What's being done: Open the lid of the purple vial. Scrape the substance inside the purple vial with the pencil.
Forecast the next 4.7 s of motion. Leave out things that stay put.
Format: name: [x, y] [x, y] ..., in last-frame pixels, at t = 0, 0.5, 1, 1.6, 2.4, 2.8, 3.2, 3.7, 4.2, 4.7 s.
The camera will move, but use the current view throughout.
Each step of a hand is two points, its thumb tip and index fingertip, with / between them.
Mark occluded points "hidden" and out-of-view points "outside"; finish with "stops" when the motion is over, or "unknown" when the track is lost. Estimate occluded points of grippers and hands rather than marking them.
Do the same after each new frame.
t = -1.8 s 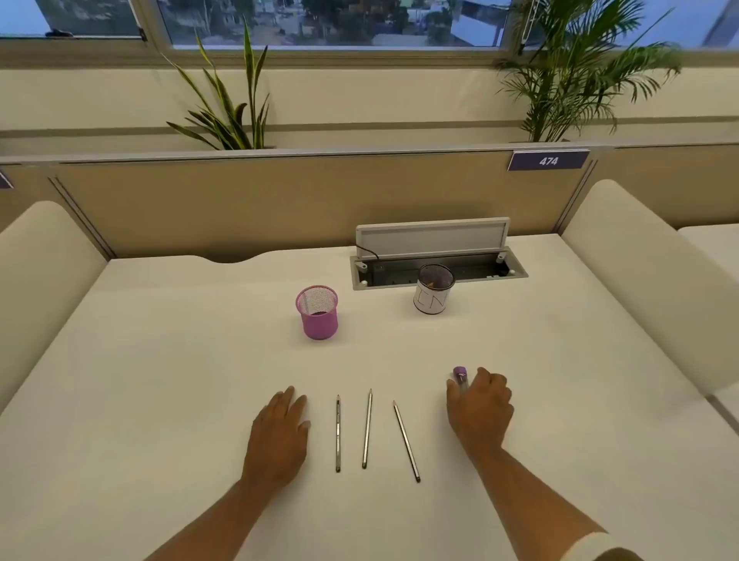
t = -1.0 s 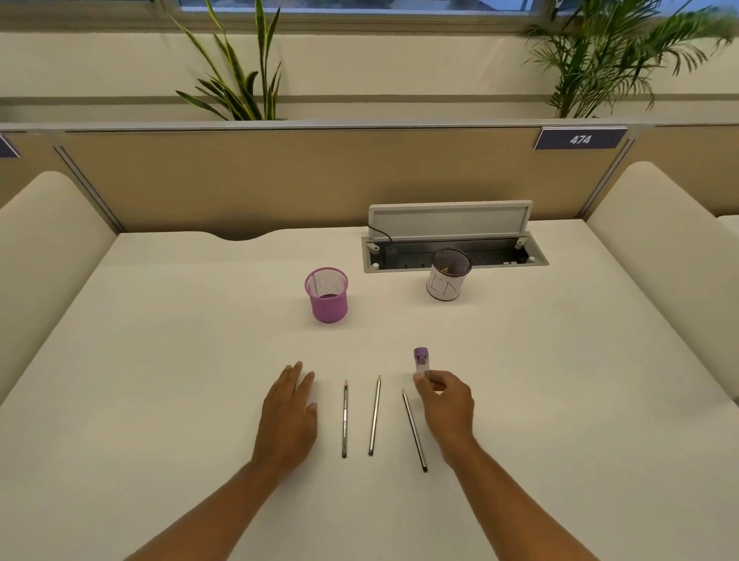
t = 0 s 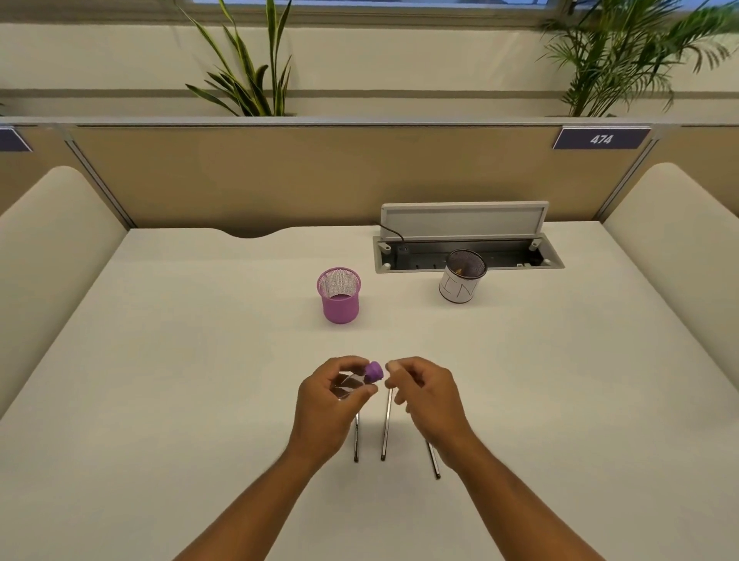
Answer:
purple-capped clear vial sharpener: [363, 375] [361, 388] [338, 390] [329, 394] [340, 393] [344, 382] [352, 376] [355, 370] [352, 370] [353, 363]
silver and black pencil: [431, 452] [431, 452] [431, 452] [433, 429] [401, 408] [400, 411] [401, 409] [400, 412] [392, 417] [400, 398]
left hand: [373, 385]/[369, 362] [374, 390]/[375, 373] [353, 392]/[349, 373] [337, 396]/[331, 384] [345, 401]/[345, 385] [350, 388]/[336, 359] [341, 363]/[341, 353] [345, 355]/[347, 346] [343, 351]/[347, 342] [348, 346]/[344, 345]
right hand: [394, 362]/[386, 368] [378, 376]/[368, 377] [413, 388]/[410, 394] [435, 425]/[439, 437] [404, 407]/[398, 407] [386, 417]/[389, 405] [387, 412]/[396, 422] [388, 411]/[400, 417] [384, 393]/[380, 419] [384, 394]/[399, 409]

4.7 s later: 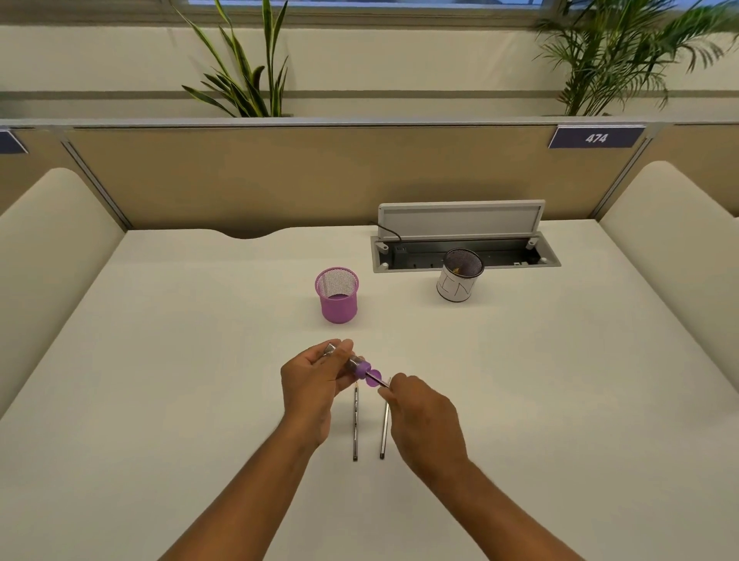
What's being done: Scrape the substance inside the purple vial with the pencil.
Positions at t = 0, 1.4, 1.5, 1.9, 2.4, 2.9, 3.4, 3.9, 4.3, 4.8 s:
purple-capped clear vial sharpener: [351, 362] [352, 358] [353, 360] [348, 361] [353, 358] [353, 355] [350, 352] [356, 347] stops
silver and black pencil: [398, 396] [399, 388] [398, 390] [390, 398] [392, 399] [400, 383] [395, 384] [398, 390] [398, 375] [398, 379]
left hand: [346, 345]/[342, 344] [347, 342]/[350, 345] [347, 342]/[348, 343] [342, 341]/[341, 341] [347, 336]/[345, 334] [346, 339]/[349, 340] [345, 335]/[346, 335] [347, 327]/[346, 321] stops
right hand: [382, 393]/[398, 408] [390, 386]/[402, 400] [382, 388]/[395, 409] [374, 394]/[395, 396] [386, 371]/[382, 401] [385, 385]/[398, 398] [387, 378]/[397, 388] [381, 367]/[380, 395] [381, 372]/[396, 387] [384, 376]/[398, 382]

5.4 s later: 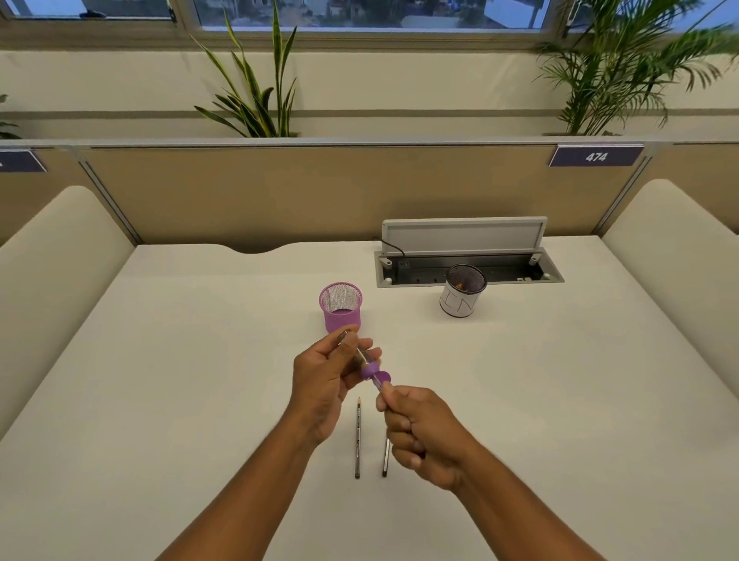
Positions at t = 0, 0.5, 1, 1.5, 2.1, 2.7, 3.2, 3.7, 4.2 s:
purple-capped clear vial sharpener: [364, 360] [343, 352] [321, 368] [325, 379] [328, 381] [327, 383] [333, 376] [346, 378] [356, 377]
silver and black pencil: [395, 406] [413, 425] [463, 404] [470, 410] stops
silver and black pencil: [387, 444] [387, 444] [387, 444] [387, 444] [387, 444] [399, 412] [392, 400] [394, 401] [398, 412]
left hand: [349, 337]/[354, 329] [327, 337]/[338, 338] [303, 355]/[312, 359] [308, 371]/[320, 373] [310, 371]/[319, 371] [313, 375]/[322, 374] [319, 369]/[327, 370] [332, 367]/[335, 365] [343, 365]/[340, 356]
right hand: [384, 384]/[379, 409] [405, 397]/[388, 424] [462, 400]/[458, 403] [473, 406]/[468, 409] [395, 413]/[410, 418] [402, 414]/[406, 427] [391, 401]/[390, 402] [386, 399]/[388, 400] [391, 396]/[393, 423]

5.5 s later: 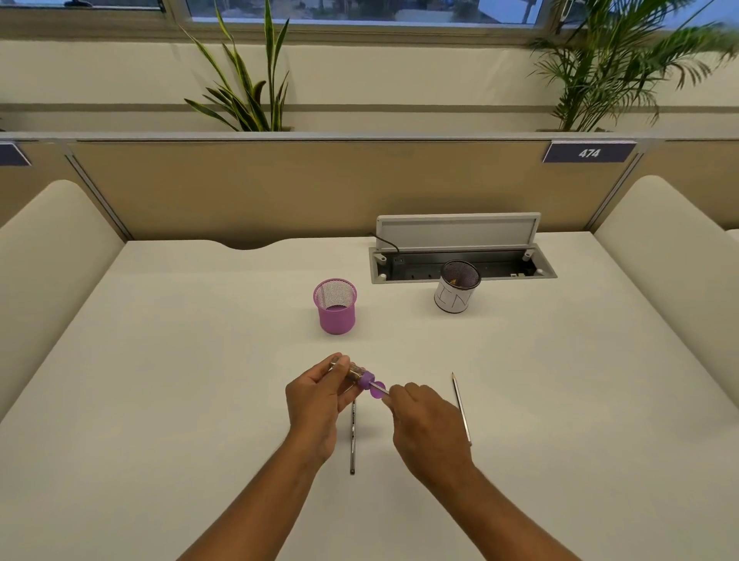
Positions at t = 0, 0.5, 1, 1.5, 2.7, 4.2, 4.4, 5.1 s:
purple-capped clear vial sharpener: [356, 374] [356, 369] [355, 370] [351, 366] [356, 364] [329, 375] stops
silver and black pencil: [400, 400] [392, 406] [387, 409] [391, 396] [390, 406] [448, 400] stops
left hand: [344, 363]/[344, 360] [346, 357]/[341, 352] [341, 358]/[340, 349] [340, 354]/[337, 351] [342, 351]/[341, 339] [313, 368]/[316, 360] stops
right hand: [396, 410]/[402, 416] [375, 404]/[394, 412] [380, 390]/[373, 419] [387, 403]/[393, 407] [383, 386]/[378, 410] [451, 400]/[451, 409] [450, 401]/[452, 411] [349, 422]/[368, 430]

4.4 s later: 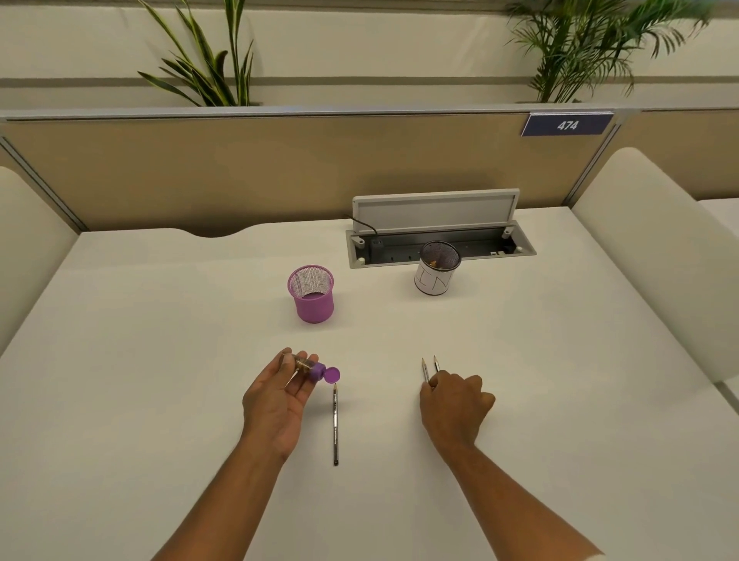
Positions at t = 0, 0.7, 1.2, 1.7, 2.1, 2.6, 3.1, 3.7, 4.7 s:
purple-capped clear vial sharpener: [307, 367] [305, 368] [300, 372] [308, 370] [315, 363] [326, 370] [326, 367] [334, 365] [335, 362]
silver and black pencil: [335, 425] [335, 425] [340, 419] [367, 377] [373, 394] [377, 399] [376, 396] [379, 399] [380, 388]
left hand: [291, 361]/[294, 352] [286, 362]/[288, 354] [282, 368]/[284, 359] [292, 364]/[297, 360] [299, 358]/[306, 356] [310, 360]/[314, 356] [316, 355]/[310, 350] [323, 352]/[320, 349] [323, 349]/[321, 347]
right hand: [432, 385]/[435, 395] [330, 414]/[350, 420] [343, 419]/[349, 426] [372, 383]/[365, 372] [380, 397]/[366, 390] [364, 398]/[364, 382] [367, 398]/[377, 408] [362, 398]/[378, 405] [368, 394]/[378, 397]

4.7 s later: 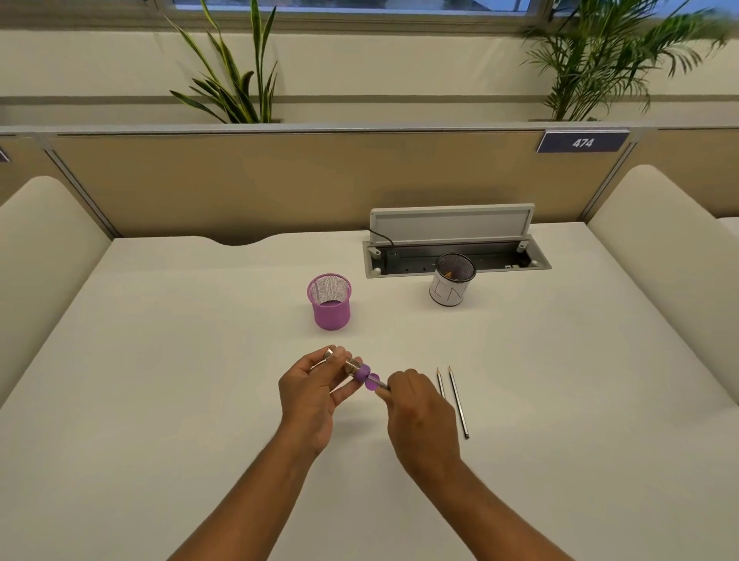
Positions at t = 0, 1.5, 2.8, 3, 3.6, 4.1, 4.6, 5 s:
purple-capped clear vial sharpener: [352, 367] [357, 375] [363, 370] [363, 367] [337, 367] [344, 372] [350, 363] [377, 359]
silver and black pencil: [397, 393] [401, 401] [389, 418] [390, 414] [419, 416] [480, 403] [474, 402] [475, 401]
left hand: [342, 354]/[339, 352] [347, 360]/[343, 357] [349, 354]/[353, 344] [347, 355]/[352, 346] [326, 362]/[329, 358] [328, 368]/[334, 366] [336, 371]/[334, 369] [363, 374]/[366, 372]
right hand: [384, 400]/[394, 402] [390, 406]/[393, 409] [381, 385]/[371, 411] [386, 387]/[370, 411] [413, 395]/[395, 403] [479, 391]/[476, 394] [470, 390]/[475, 398] [384, 368]/[395, 342]

